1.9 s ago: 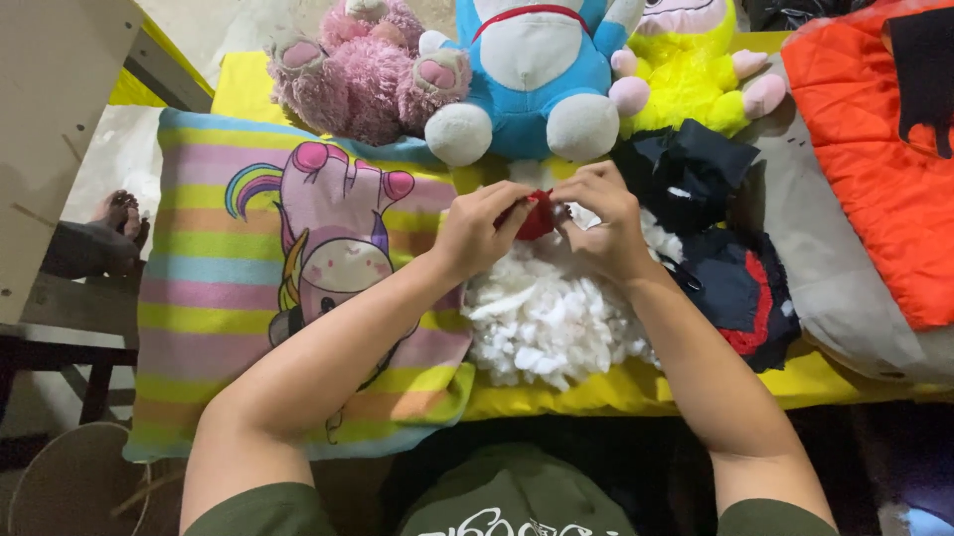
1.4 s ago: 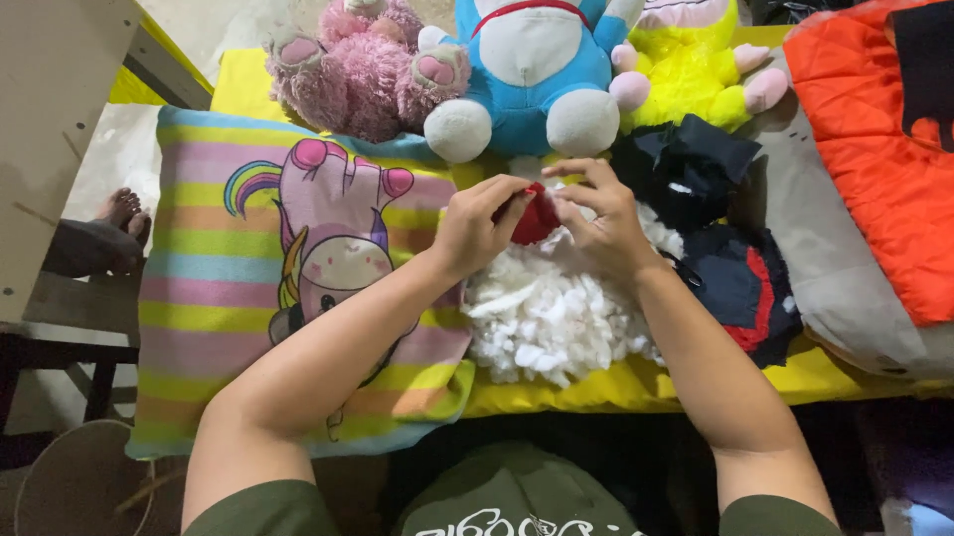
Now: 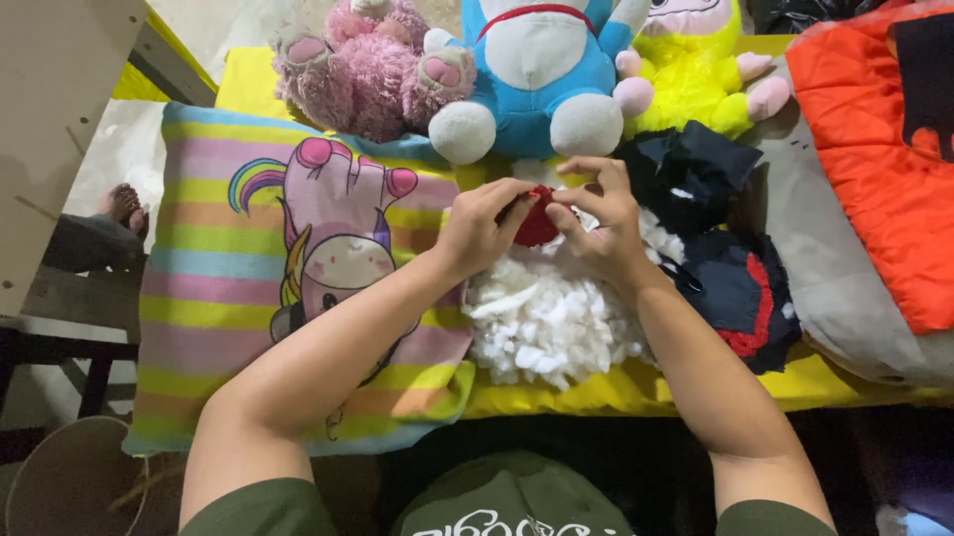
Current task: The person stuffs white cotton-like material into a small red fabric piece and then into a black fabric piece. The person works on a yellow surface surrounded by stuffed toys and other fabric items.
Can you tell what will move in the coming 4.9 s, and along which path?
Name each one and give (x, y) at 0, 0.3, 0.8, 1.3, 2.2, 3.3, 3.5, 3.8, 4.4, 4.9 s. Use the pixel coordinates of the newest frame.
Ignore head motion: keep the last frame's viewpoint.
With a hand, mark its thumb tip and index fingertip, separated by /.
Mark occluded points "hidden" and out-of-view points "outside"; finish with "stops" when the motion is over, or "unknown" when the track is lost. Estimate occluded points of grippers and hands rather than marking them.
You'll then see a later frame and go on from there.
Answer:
small red fabric pouch: (538, 217) (541, 217) (523, 194) (520, 191) (533, 205) (536, 210) (533, 213) (536, 214) (525, 213) (524, 215)
left hand: (530, 195)/(539, 192) (532, 193)/(540, 191) (502, 170)/(513, 165) (488, 165)/(505, 157) (519, 179)/(525, 179) (525, 188)/(531, 185) (525, 191)/(533, 188) (528, 193)/(538, 188) (546, 212)/(545, 189) (535, 212)/(540, 198)
right hand: (546, 206)/(551, 202) (528, 219)/(543, 211) (569, 182)/(558, 190) (542, 215)/(547, 212) (573, 190)/(576, 179) (559, 198)/(555, 196) (555, 212)/(547, 204) (552, 197)/(555, 199) (554, 207)/(542, 203) (557, 206)/(548, 210)

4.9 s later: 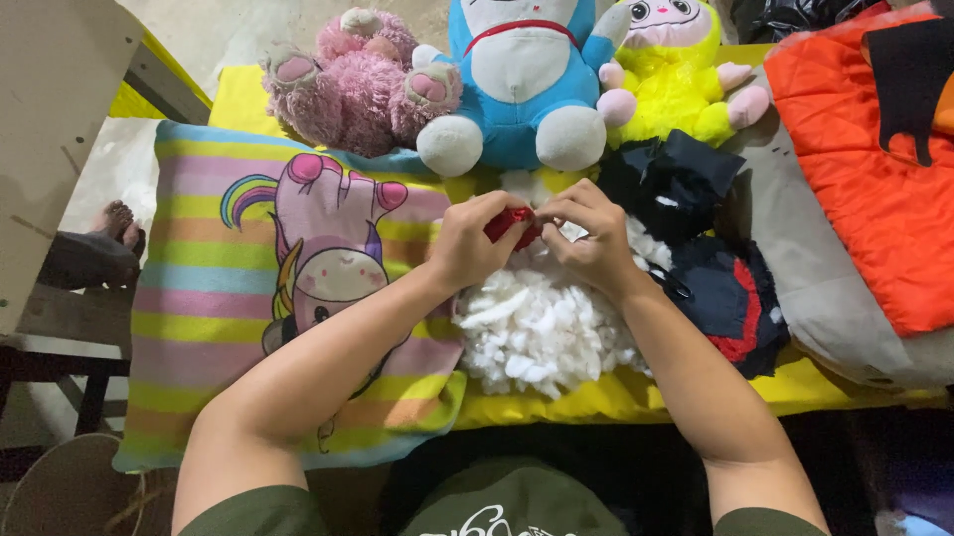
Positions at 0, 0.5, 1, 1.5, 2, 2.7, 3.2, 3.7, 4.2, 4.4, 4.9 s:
small red fabric pouch: (511, 226) (510, 225) (514, 226) (521, 229) (517, 237) (513, 233) (510, 222) (521, 235) stops
left hand: (523, 223)/(527, 209) (524, 218)/(529, 209) (520, 206)/(526, 201) (516, 204)/(523, 203) (519, 205)/(525, 204) (516, 204)/(522, 203) (524, 205)/(520, 188) (522, 208)/(520, 213) (526, 208)/(520, 214) (527, 207)/(524, 212) (516, 200)/(521, 209)
right hand: (543, 217)/(534, 221) (536, 218)/(531, 209) (536, 214)/(527, 207) (509, 244)/(521, 220) (530, 214)/(522, 231) (522, 221)/(526, 226) (500, 239)/(515, 235) (509, 243)/(518, 241) (502, 256)/(523, 238) (506, 245)/(525, 243) (511, 239)/(526, 243)

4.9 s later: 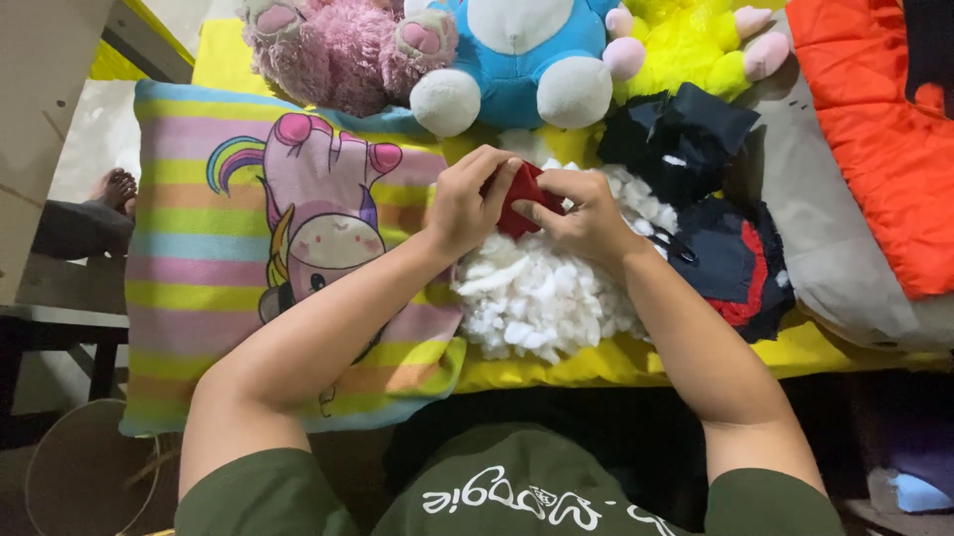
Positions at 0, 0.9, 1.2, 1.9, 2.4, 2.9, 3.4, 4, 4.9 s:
small red fabric pouch: (525, 199) (534, 170) (560, 157) (726, 99) (719, 128) stops
small black fabric pouch: (717, 262) (717, 262) (717, 262) (717, 262) (717, 262) (718, 278) (718, 279) (723, 220) (516, 186)
left hand: (515, 159)/(521, 169) (537, 176)/(526, 156) (538, 181)/(530, 155) (545, 202)/(546, 198) (657, 214)/(663, 206) (726, 269)/(762, 258) (748, 263)/(761, 260) (733, 218)/(734, 216) (501, 177)/(520, 158)
right hand: (510, 201)/(525, 205) (541, 156)/(544, 178) (590, 139)/(585, 145) (785, 90)/(800, 83) (855, 281)/(881, 295) (773, 322)/(774, 298) (771, 307)/(773, 293) (767, 304)/(764, 295) (524, 160)/(531, 127)

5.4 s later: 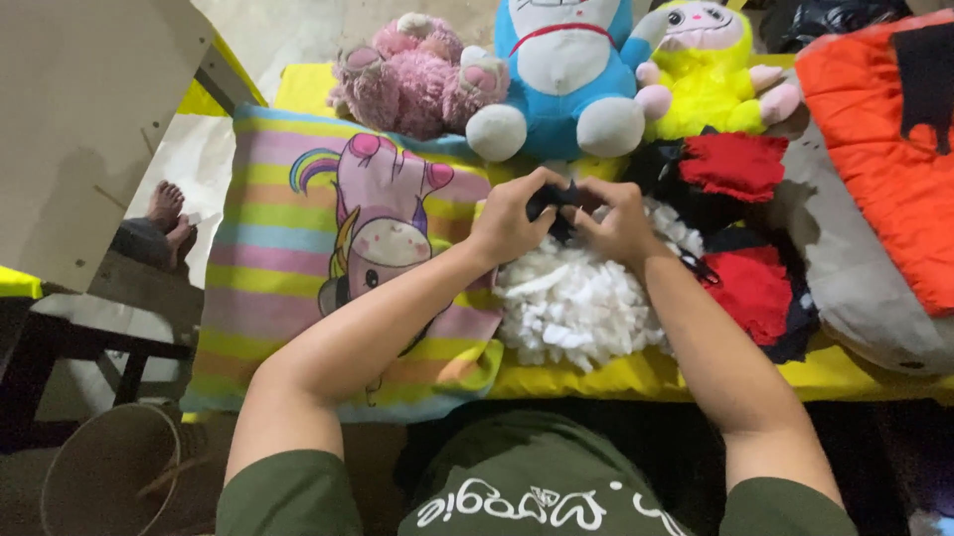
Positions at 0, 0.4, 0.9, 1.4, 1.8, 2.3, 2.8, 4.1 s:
small black fabric pouch: (556, 205) (568, 209) (564, 204) (577, 181) (567, 186) (574, 193) (563, 192) (561, 186)
left hand: (552, 207)/(566, 186) (561, 214)/(571, 188) (561, 213)/(571, 182) (575, 211)/(576, 200) (570, 199)/(560, 202) (568, 200)/(566, 203) stops
right hand: (563, 209)/(566, 201) (572, 216)/(575, 213) (581, 207)/(577, 204) (601, 180)/(604, 182) (581, 194)/(574, 184) (575, 202)/(580, 192) (580, 199)/(579, 194) (574, 202)/(578, 184)

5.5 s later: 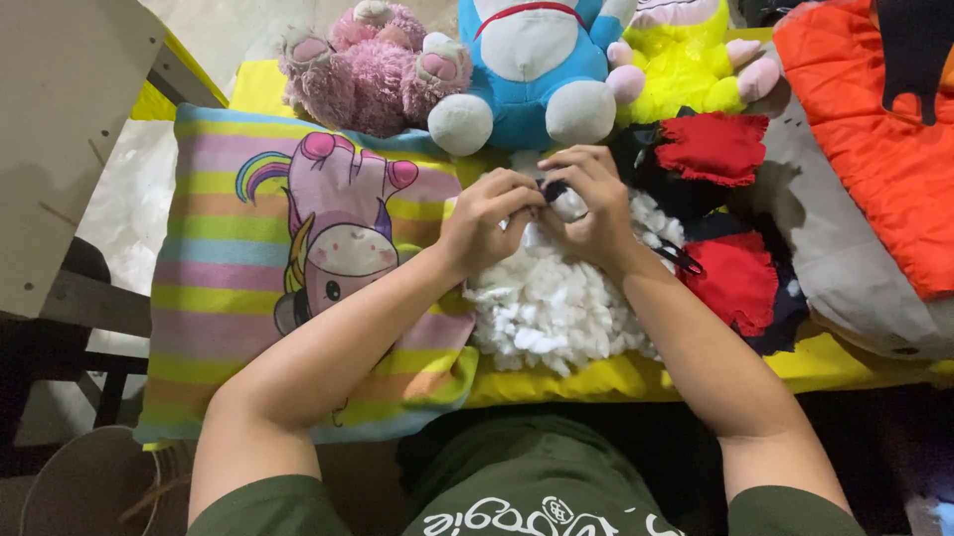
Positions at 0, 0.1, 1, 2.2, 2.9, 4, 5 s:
small black fabric pouch: (547, 192) (549, 190) (548, 194) (544, 191) (536, 190) (546, 182) (561, 161)
left hand: (532, 198)/(543, 205) (519, 190)/(533, 192) (532, 200)/(530, 193) (528, 197)/(531, 195) (536, 198)/(521, 205) (529, 186)/(527, 191) (557, 225)/(557, 182)
right hand: (534, 196)/(541, 189) (538, 192)/(553, 190) (545, 191)/(536, 181) (553, 175)/(550, 180) (553, 176)/(549, 177) (560, 180)/(561, 162) (553, 184)/(553, 185)

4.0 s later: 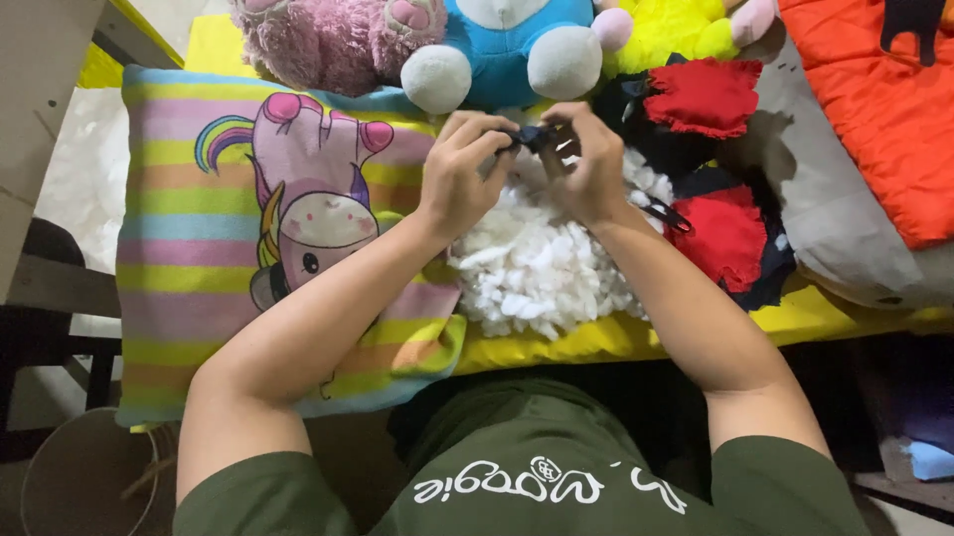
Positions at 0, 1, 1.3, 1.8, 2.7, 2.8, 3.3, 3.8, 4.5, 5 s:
small black fabric pouch: (529, 138) (544, 115) (546, 117) (541, 116) (548, 124) (552, 125) (562, 130) (528, 148) (521, 140) (515, 143)
left hand: (511, 144)/(508, 149) (542, 185)/(540, 138) (539, 175)/(533, 142) (547, 189)/(542, 150) (546, 178)/(542, 146) (546, 179)/(542, 151) (532, 167)/(547, 147) (515, 146)/(519, 140) (519, 164)/(521, 151) (513, 158)/(513, 145)
right hand: (543, 137)/(543, 116) (536, 141)/(536, 142) (538, 139)/(541, 138) (538, 142)/(546, 144) (544, 133)/(540, 139) (549, 123)/(539, 142) (585, 103)/(569, 140) (530, 153)/(526, 161) (527, 143)/(527, 148) (523, 148)/(522, 153)

